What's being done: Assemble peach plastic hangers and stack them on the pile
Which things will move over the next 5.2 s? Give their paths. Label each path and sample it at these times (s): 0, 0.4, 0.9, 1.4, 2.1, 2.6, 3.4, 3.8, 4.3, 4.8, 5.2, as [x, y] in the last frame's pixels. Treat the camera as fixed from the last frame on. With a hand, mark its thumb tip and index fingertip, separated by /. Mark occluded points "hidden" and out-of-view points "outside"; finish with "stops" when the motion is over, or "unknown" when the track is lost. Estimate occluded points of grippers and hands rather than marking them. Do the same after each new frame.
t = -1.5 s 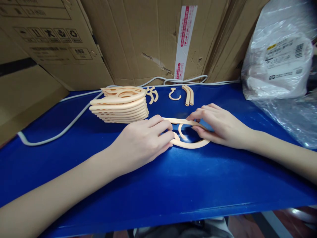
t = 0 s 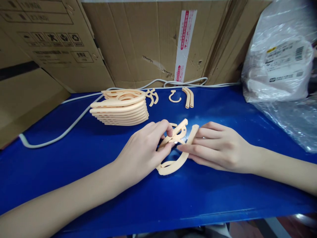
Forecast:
peach folding hanger: [173, 148] [171, 145] [169, 141] [169, 141] stops
left hand: [171, 143]/[170, 140] [173, 140]/[177, 141] [127, 105]/[132, 66] [128, 106]/[132, 84] [124, 108]/[132, 88] [123, 109]/[131, 85] [103, 92]/[104, 92] [105, 91]/[105, 93] unknown
right hand: [190, 153]/[181, 148] [189, 150]/[183, 145] [188, 145]/[179, 141] [189, 145]/[181, 141] [189, 146]/[180, 141] stops

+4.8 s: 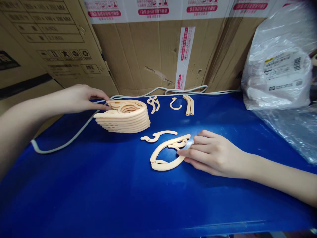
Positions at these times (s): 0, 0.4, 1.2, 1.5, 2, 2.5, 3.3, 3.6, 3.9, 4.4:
peach folding hanger: [169, 153] [170, 153] [180, 152] [180, 155] [175, 149] [168, 146] [170, 143] [171, 142] stops
small peach hanger clip: [158, 135] [158, 135] [158, 135] [168, 132] [182, 128] [191, 131] [200, 127] [196, 132] [192, 136] [197, 139]
left hand: [112, 108]/[110, 106] [112, 108]/[111, 105] [178, 157]/[181, 151] [173, 153]/[181, 150] [171, 148]/[175, 145] [159, 138]/[170, 133] [181, 155]/[176, 151] [182, 152]/[176, 152] [180, 151]/[177, 151] [180, 150]/[180, 146]
right hand: [188, 159]/[179, 153] [187, 160]/[179, 153] [187, 132]/[182, 131] [170, 131]/[168, 128] [190, 125]/[192, 126] [192, 154]/[184, 149] [194, 131]/[197, 132] [197, 132]/[195, 137] [194, 138]/[194, 143] [191, 145]/[184, 147]

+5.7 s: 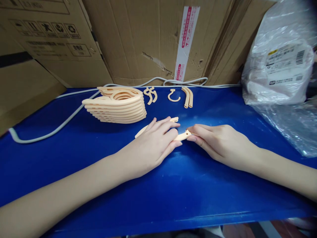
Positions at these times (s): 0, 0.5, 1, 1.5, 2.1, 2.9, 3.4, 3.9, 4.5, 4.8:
peach folding hanger: [168, 133] [168, 135] [168, 135] [168, 136] [165, 137] [167, 142] [167, 144] [168, 146] [168, 140] [169, 140]
small peach hanger clip: [193, 134] [194, 137] [196, 141] [198, 143] [205, 145] [197, 139] [184, 142] [174, 154] hidden hidden
left hand: [180, 143]/[179, 141] [178, 143]/[181, 136] [178, 145]/[179, 143] [180, 147]/[177, 147] [167, 135]/[173, 121] [166, 131]/[169, 121] [167, 131]/[169, 122] [166, 132]/[170, 123] [168, 138]/[173, 128] [172, 142]/[175, 132]
right hand: [190, 139]/[192, 140] [189, 139]/[190, 135] [190, 141]/[190, 139] [189, 143]/[189, 141] [194, 146]/[196, 147] [197, 144]/[185, 138] [194, 182]/[183, 147] [194, 174]/[180, 160] [189, 153]/[178, 148] [189, 147]/[181, 144]

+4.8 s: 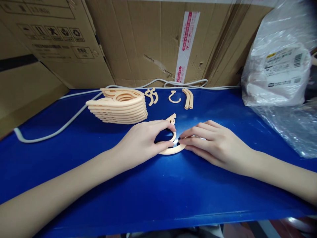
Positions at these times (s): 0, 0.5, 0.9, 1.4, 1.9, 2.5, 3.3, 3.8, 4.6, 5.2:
peach folding hanger: [170, 140] [170, 140] [170, 140] [170, 140] [182, 139] [180, 132] [179, 133] [180, 133] [119, 86] [120, 88]
small peach hanger clip: hidden hidden hidden [180, 136] [170, 135] [170, 137] [167, 140] [168, 141] hidden hidden
left hand: [173, 142]/[176, 132] [172, 142]/[176, 132] [172, 137]/[177, 132] [161, 128]/[174, 130] [167, 140]/[176, 124] [177, 147]/[179, 119] [177, 158]/[177, 115] [177, 150]/[180, 115] [111, 95]/[117, 74] [113, 97]/[120, 77]
right hand: [189, 147]/[181, 144] [191, 143]/[179, 140] [192, 141]/[178, 139] [192, 135]/[183, 129] [188, 155]/[180, 128] [194, 125]/[193, 126] [196, 129]/[197, 140] [196, 129]/[203, 142] [188, 148]/[174, 125] unknown

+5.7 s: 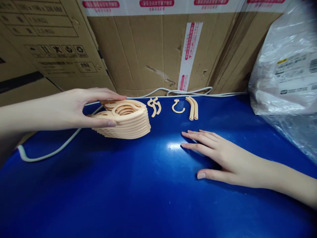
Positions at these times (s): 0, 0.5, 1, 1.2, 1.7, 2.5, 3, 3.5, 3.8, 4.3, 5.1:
left hand: [117, 119]/[124, 99] [101, 105]/[105, 96] [105, 106]/[107, 100] [104, 107]/[106, 100] [104, 108]/[106, 97] [93, 133]/[90, 122] [95, 132]/[91, 123] [92, 135]/[90, 119] [89, 142]/[87, 128] [151, 199]/[153, 176] [181, 169]/[177, 141]

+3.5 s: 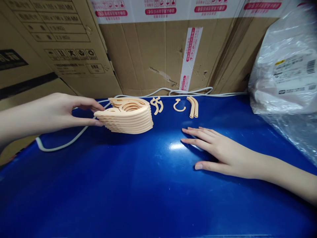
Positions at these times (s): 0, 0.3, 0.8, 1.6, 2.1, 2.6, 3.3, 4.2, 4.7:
pair of peach hanger arms: [194, 106] [194, 106] [194, 106] [194, 106] [193, 106] [211, 116] [188, 158] stops
peach hanger hook: [179, 106] [179, 106] [179, 106] [179, 106] [179, 106] [179, 106] [179, 106] [175, 107] [188, 125]
left hand: [105, 124]/[101, 113] [102, 131]/[98, 121] [153, 175]/[155, 161] [179, 156]/[177, 134] unknown

